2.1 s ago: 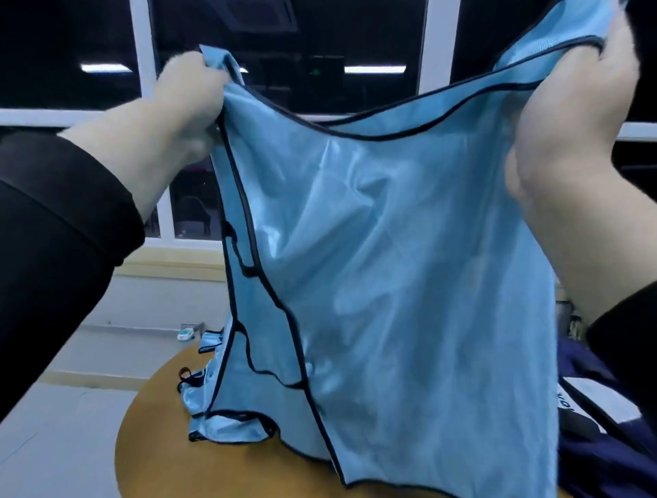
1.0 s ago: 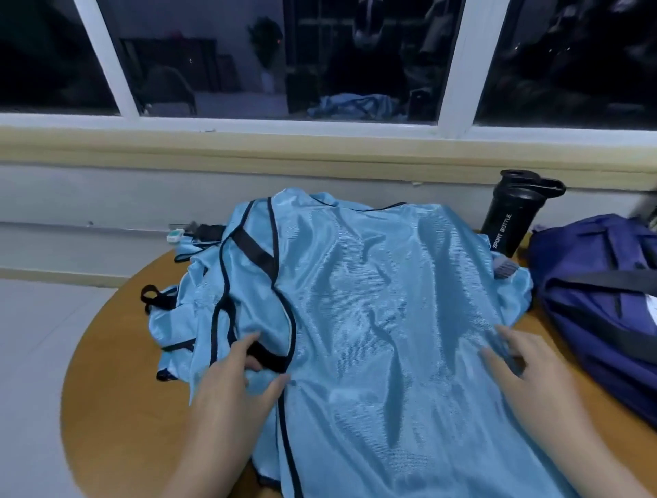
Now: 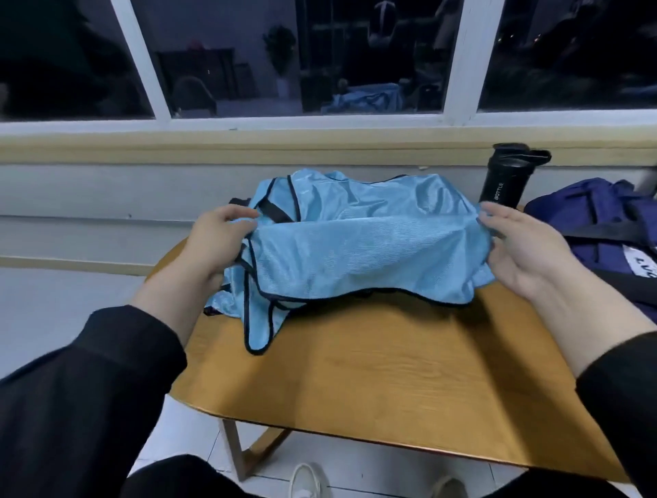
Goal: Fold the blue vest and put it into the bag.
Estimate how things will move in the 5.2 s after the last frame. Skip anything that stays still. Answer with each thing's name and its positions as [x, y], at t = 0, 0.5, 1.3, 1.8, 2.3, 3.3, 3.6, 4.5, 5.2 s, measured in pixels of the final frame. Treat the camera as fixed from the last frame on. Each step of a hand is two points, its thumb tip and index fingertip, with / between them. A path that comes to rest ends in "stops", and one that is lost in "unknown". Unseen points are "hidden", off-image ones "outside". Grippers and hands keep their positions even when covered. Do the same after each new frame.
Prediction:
light blue vest with black trim: [364, 246] [364, 269] [356, 255] [364, 267] [371, 271] [374, 283] [377, 290] [373, 293] [369, 270]
left hand: [252, 220]/[258, 213] [308, 340]/[300, 324] [265, 287]/[259, 262] [291, 305]/[286, 276] [321, 331]/[307, 348] [289, 319]/[274, 350] [272, 342]/[248, 364] [315, 257]/[312, 251] [262, 182]/[272, 196]
right hand: [477, 215]/[472, 206] [437, 293]/[439, 286] [340, 347]/[342, 323] [408, 309]/[424, 329] [425, 368]/[430, 369] [451, 283]/[446, 292] [478, 364]/[458, 355] [368, 265]/[358, 264] [338, 259]/[340, 230]

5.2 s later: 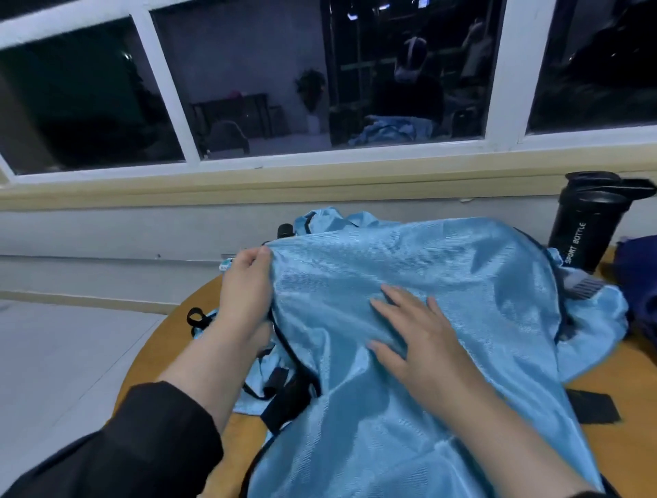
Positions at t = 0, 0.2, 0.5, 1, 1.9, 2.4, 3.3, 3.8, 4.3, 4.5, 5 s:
light blue vest with black trim: [411, 354] [413, 356] [416, 349] [411, 317] [403, 320] [411, 350] [424, 373] [416, 382] [420, 386] [428, 386] [436, 397]
left hand: [270, 239]/[283, 254] [301, 282]/[306, 288] [276, 254]/[276, 238] [340, 235]/[354, 231] [307, 275]/[284, 272] [343, 328]/[313, 354] [289, 416]/[288, 390] outside/[303, 476] [269, 490]/outside [232, 453]/[236, 478] [232, 378]/[242, 394]
right hand: [367, 336]/[369, 294] [362, 345]/[367, 294] [377, 321]/[373, 303] [442, 237]/[424, 235] [463, 299]/[461, 272] [515, 314]/[514, 328] [539, 415]/[553, 393] outside outside outside outside

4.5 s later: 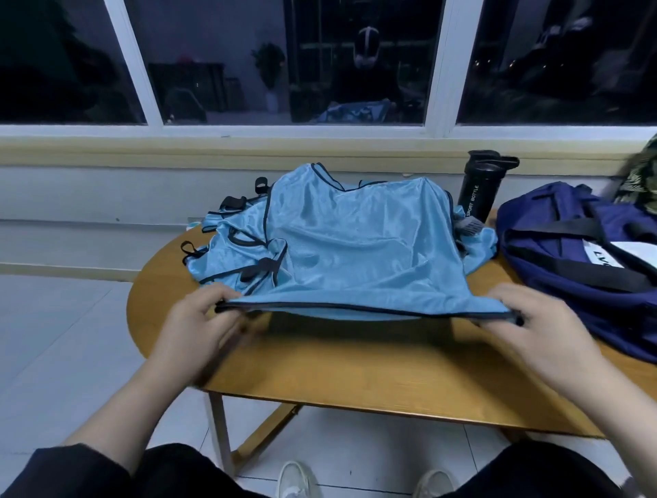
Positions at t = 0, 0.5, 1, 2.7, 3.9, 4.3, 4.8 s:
light blue vest with black trim: [364, 252] [368, 252] [360, 237] [422, 307] [417, 168] [413, 300] [411, 315]
left hand: [239, 310]/[249, 311] [245, 252]/[252, 262] [262, 209]/[265, 223] [321, 285]/[325, 297] [307, 128]/[309, 122] [311, 336]/[326, 315] [343, 282]/[343, 280]
right hand: [475, 320]/[474, 321] [495, 259]/[479, 265] [466, 221]/[456, 229] [521, 301]/[513, 289] [562, 108]/[540, 96] [520, 356]/[494, 347] [483, 302]/[479, 303]

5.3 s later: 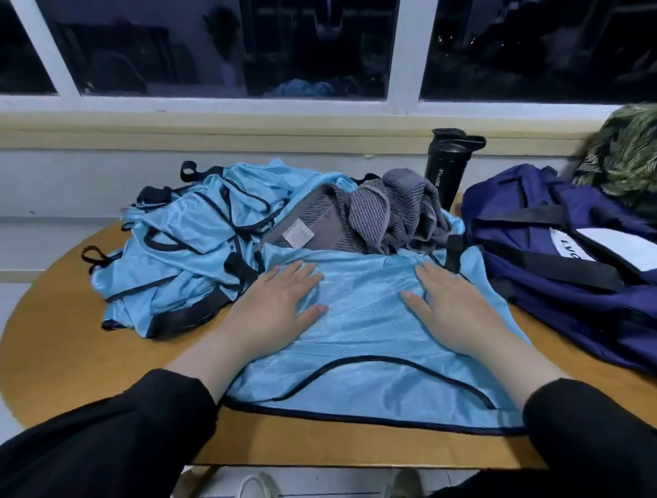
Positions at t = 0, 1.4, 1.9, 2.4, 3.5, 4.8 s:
light blue vest with black trim: [370, 339] [372, 342] [373, 342] [375, 327] [372, 308] [364, 327]
left hand: [326, 304]/[323, 265] [328, 318]/[322, 308] [275, 408]/[283, 363] [243, 388]/[251, 368] [343, 320]/[347, 297] [201, 306]/[226, 301]
right hand: [403, 292]/[417, 265] [425, 320]/[423, 289] [481, 440]/[463, 403] [506, 400]/[488, 370] [385, 313]/[385, 287] [237, 415]/[239, 371]

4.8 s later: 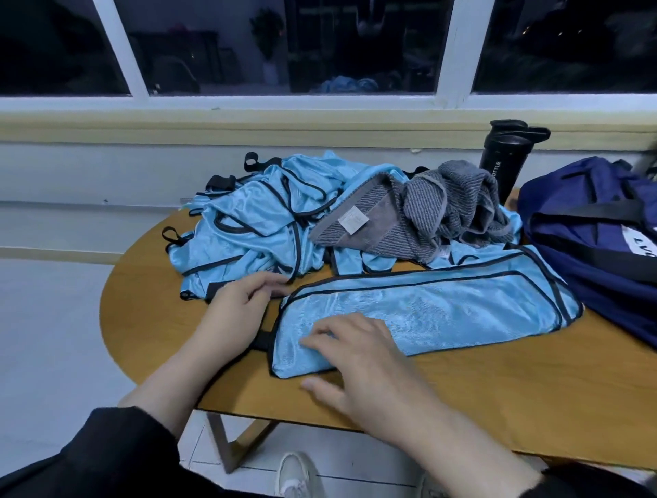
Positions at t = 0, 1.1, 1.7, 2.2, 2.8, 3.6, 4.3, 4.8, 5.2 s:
light blue vest with black trim: [421, 311] [439, 314] [484, 304] [481, 315] [483, 316] [478, 315] [479, 304] [476, 270] [431, 300]
left hand: [266, 282]/[288, 280] [411, 279]/[418, 265] [480, 269]/[468, 257] [438, 267]/[433, 244] [457, 270]/[443, 284] [460, 287]/[476, 261] [443, 302]/[465, 264] [457, 270]/[456, 256] [419, 302]/[426, 284]
right hand: [303, 380]/[302, 343] [455, 306]/[445, 294] [522, 265]/[523, 279] [510, 266]/[517, 278] [505, 273]/[512, 266] [496, 285]/[483, 262] [510, 312]/[483, 286] [511, 241]/[472, 256] [452, 301]/[439, 263]

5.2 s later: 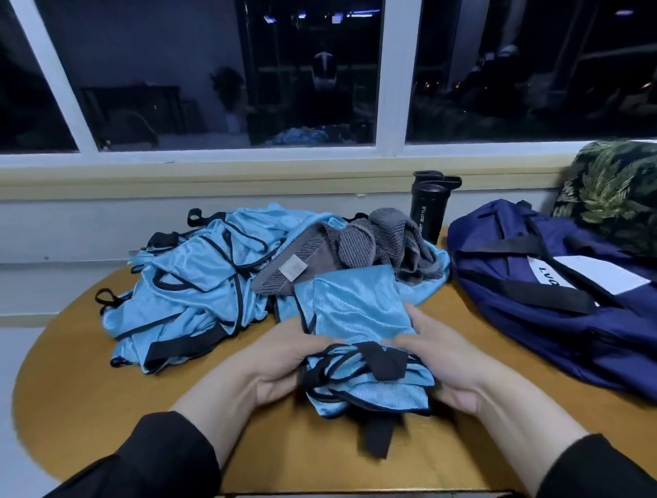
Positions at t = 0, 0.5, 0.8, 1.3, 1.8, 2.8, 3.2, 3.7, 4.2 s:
light blue vest with black trim: [361, 344] [364, 361] [361, 351] [411, 313] [606, 252] [650, 295] [592, 286] [616, 295] [622, 315]
purple duffel bag: [560, 290] [560, 290] [560, 290] [560, 290] [560, 290] [583, 302] [578, 304] [582, 307] [567, 314]
left hand: [349, 347]/[358, 327] [308, 306]/[334, 316] [346, 344]/[333, 294] [398, 274]/[372, 254] [525, 219]/[540, 242] [555, 318]/[542, 321] [558, 320]/[546, 322] [592, 279]/[570, 278] [621, 323]/[608, 290]
right hand: [378, 344]/[365, 308] [399, 370]/[397, 359] [393, 324]/[382, 299] [424, 302]/[446, 261] [618, 237]/[603, 227] [650, 279]/[639, 285] [594, 272]/[580, 280] [625, 294]/[642, 291] [650, 322]/[651, 308]

